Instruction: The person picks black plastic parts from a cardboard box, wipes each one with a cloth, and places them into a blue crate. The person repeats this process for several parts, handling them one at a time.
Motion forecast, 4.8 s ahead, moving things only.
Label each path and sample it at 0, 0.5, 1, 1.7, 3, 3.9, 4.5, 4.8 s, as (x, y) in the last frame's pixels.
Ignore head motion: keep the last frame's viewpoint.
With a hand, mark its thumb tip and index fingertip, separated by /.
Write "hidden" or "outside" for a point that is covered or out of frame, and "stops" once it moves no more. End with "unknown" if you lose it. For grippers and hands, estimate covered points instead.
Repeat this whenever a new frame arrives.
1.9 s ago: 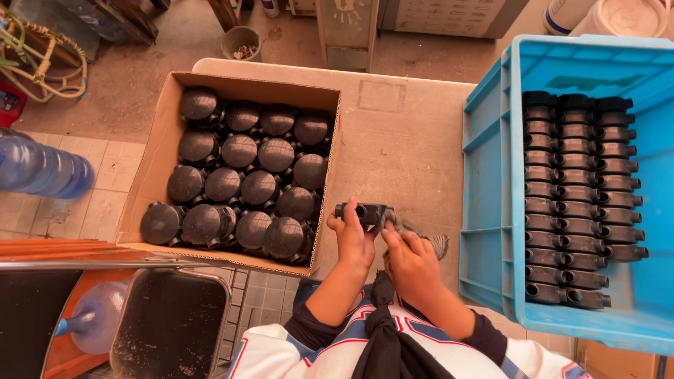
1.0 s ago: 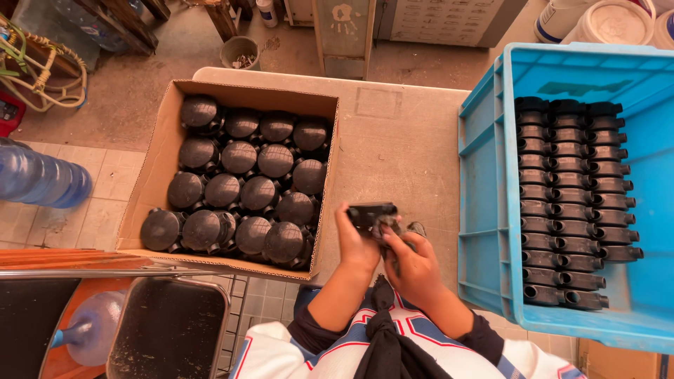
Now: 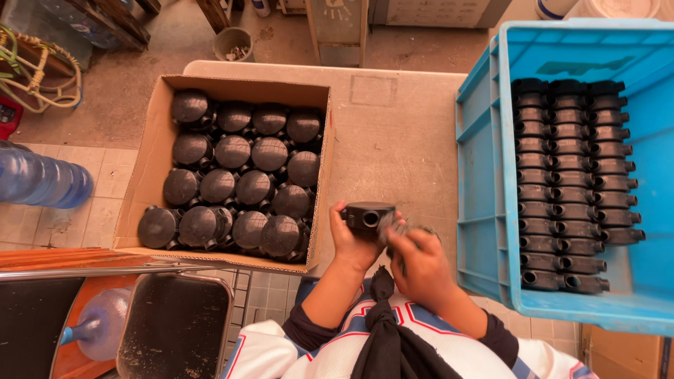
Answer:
black round plastic junction box: (369, 217) (368, 207) (376, 213) (390, 235) (374, 216) (366, 232) (379, 221) (375, 230)
gray checked cloth: (398, 232) (376, 239) (399, 213) (409, 222) (394, 206) (366, 201) (373, 226) (395, 204)
left hand: (347, 203)/(374, 211) (342, 197)/(361, 205) (393, 230)/(357, 208) (416, 273)/(402, 212) (391, 227)/(374, 202) (345, 236)/(358, 198) (355, 208)/(376, 207) (359, 222)/(378, 215)
right hand: (397, 259)/(390, 239) (389, 264)/(380, 247) (406, 234)/(404, 222) (404, 236)/(396, 228) (393, 224)/(384, 215) (360, 247)/(371, 240) (380, 231)/(385, 209) (394, 202)/(407, 181)

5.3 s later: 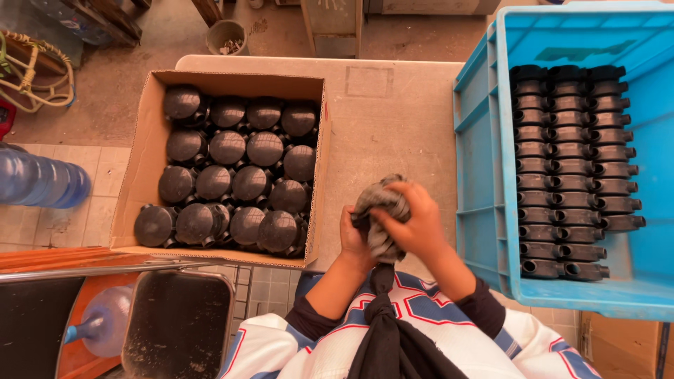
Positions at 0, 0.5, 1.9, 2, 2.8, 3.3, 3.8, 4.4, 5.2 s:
black round plastic junction box: (369, 221) (369, 226) (390, 230) (388, 225) (362, 212) (401, 217) (567, 208) (670, 233) (645, 226)
gray checked cloth: (381, 212) (394, 207) (404, 226) stops
left hand: (358, 210)/(388, 197) (369, 212)/(373, 230) (407, 249)/(385, 213) (407, 245)/(388, 208) (357, 215)/(348, 187) (365, 204)/(388, 246) (557, 228)/(541, 201) (657, 248)/(645, 238) (631, 245)/(638, 222)
right hand: (375, 216)/(387, 194) (391, 230)/(402, 199) (420, 210)/(403, 204) (408, 218)/(398, 205) (398, 218)/(401, 219) (431, 204)/(431, 219) (591, 228)/(577, 216) (660, 252)/(665, 259) (644, 244)/(645, 239)

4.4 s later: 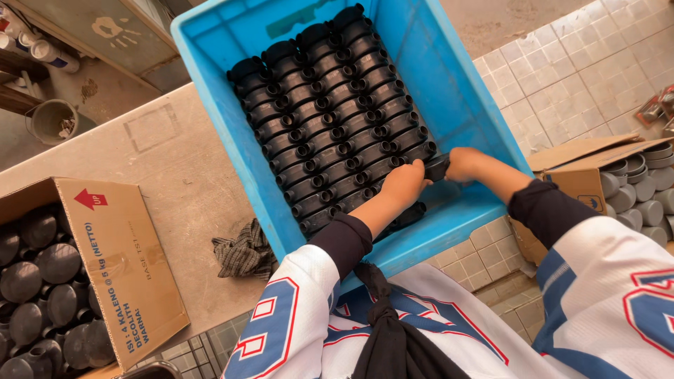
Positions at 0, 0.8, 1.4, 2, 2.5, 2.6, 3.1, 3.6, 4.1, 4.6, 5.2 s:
black round plastic junction box: (435, 167) (423, 167) (422, 169) (420, 168) (416, 178) stops
black round plastic junction box: (98, 342) (98, 342) (98, 342) (98, 342) (98, 342) (98, 342) (98, 342) (102, 340) (40, 340) (165, 291) (208, 286)
gray checked cloth: (243, 253) (243, 253) (243, 253) (243, 253) (243, 253) (243, 253) (243, 253) (243, 253) (243, 253) (248, 244) (186, 247)
left hand: (432, 186)/(420, 181) (422, 187)/(414, 167) (419, 193)/(409, 163) (420, 193)/(409, 160) (321, 162)/(322, 153) (253, 189)/(256, 175) (19, 316)/(39, 307) (52, 359)/(79, 350) outside/(14, 324) (131, 293)/(157, 273) (179, 283)/(201, 269)
right hand: (443, 183)/(452, 186) (432, 181)/(440, 171) (435, 184)/(441, 179) (439, 181)/(444, 173) (334, 162)/(323, 154) (277, 182)/(262, 174) (39, 308)/(39, 300) (100, 334)/(115, 318) (40, 328)/(41, 313) (222, 281)/(220, 261) (167, 257)/(164, 250)

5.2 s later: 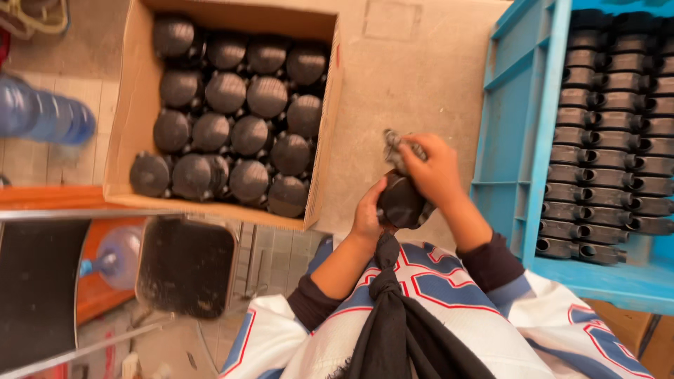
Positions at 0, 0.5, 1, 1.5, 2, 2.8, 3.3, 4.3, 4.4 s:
black round plastic junction box: (401, 200) (382, 183) (396, 192) (399, 193) (386, 180) (397, 187) (384, 195) (385, 179) (392, 180)
gray checked cloth: (402, 153) (396, 159) (398, 174) (401, 161) (389, 186) (417, 162) (406, 185) (436, 143) (433, 152)
left hand: (382, 183)/(402, 181) (362, 159)/(393, 157) (406, 218)/(400, 160) (399, 219)/(405, 175) (371, 158)/(401, 158) (373, 177)/(396, 163) (374, 160)/(386, 159) (376, 163)/(401, 179) (382, 159)/(408, 174)
right hand: (402, 153)/(403, 145) (398, 170)/(400, 157) (394, 169)/(402, 167) (403, 165)/(405, 159) (370, 210)/(370, 188) (420, 145)/(415, 140) (399, 178)/(400, 171) (434, 140)/(448, 117) (440, 155)/(452, 130)

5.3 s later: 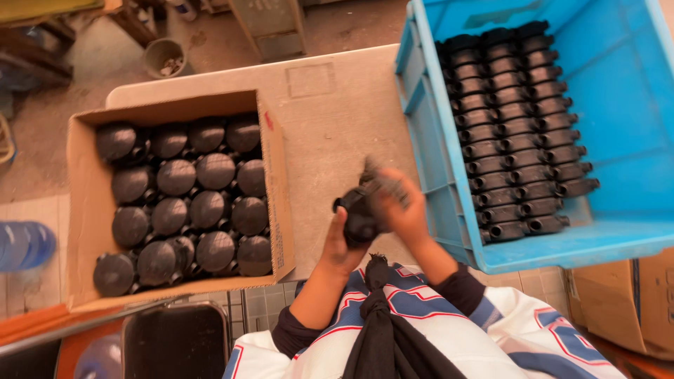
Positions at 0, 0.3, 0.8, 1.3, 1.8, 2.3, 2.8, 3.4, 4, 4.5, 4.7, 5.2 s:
black round plastic junction box: (360, 215) (353, 217) (344, 224) (344, 222) (336, 232) (336, 225) (348, 222) (358, 219) (343, 222) (350, 227) (334, 214) (349, 223)
gray checked cloth: (383, 187) (378, 191) (360, 197) (360, 189) (360, 213) (363, 205) (353, 200) (380, 194) (361, 202) (376, 210) (363, 208) (377, 212)
left hand: (340, 211)/(363, 196) (334, 204)/(339, 197) (324, 207)/(349, 190) (329, 219)/(345, 203) (355, 245)/(343, 217) (356, 237)/(340, 211) (358, 222)/(349, 199) (373, 228)/(343, 210) (358, 229)/(332, 200) (359, 233)/(355, 225) (365, 240)/(310, 195) (368, 247)/(327, 195)
right hand: (379, 194)/(378, 179) (372, 205)/(375, 195) (338, 229)/(335, 200) (348, 192)/(351, 171) (347, 220)/(342, 206) (349, 199)/(350, 191) (344, 216)/(346, 188) (362, 189)/(368, 180) (344, 220)/(341, 207) (359, 209)/(357, 200) (349, 224)/(351, 196) (359, 188)/(358, 202)

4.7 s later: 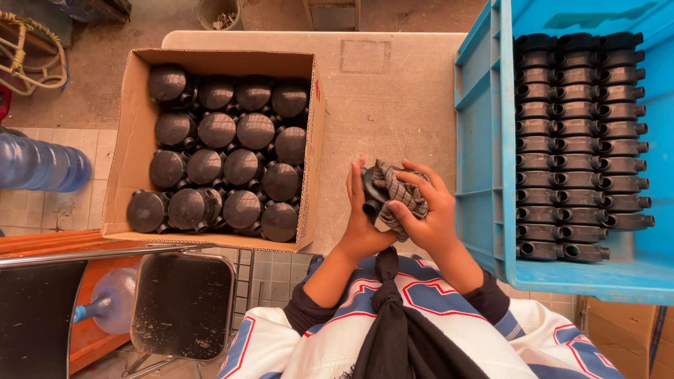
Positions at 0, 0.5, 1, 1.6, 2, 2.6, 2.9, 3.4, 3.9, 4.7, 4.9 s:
black round plastic junction box: (376, 195) (389, 207) (379, 193) (413, 211) (438, 222) (475, 220) (479, 234) (505, 238) outside (639, 224) (640, 224)
gray checked cloth: (401, 197) (412, 205) (410, 206) (418, 180) stops
left hand: (400, 228)/(357, 170) (403, 236)/(372, 175) (367, 193)/(370, 171) (410, 239)/(417, 235) (427, 239)/(433, 242) (458, 231)/(447, 214) (463, 263)/(446, 216) (483, 263)/(486, 218) (660, 248)/outside (629, 250)/(645, 229) (629, 247)/(651, 223)
right hand: (390, 208)/(397, 180) (403, 176)/(398, 189) (402, 192)/(412, 182) (445, 229)/(451, 198) (464, 245)/(487, 230) (506, 242)/(521, 204) (513, 248)/(518, 211) (516, 267)/(544, 246) outside (655, 252)/(652, 234) (655, 248)/(652, 232)

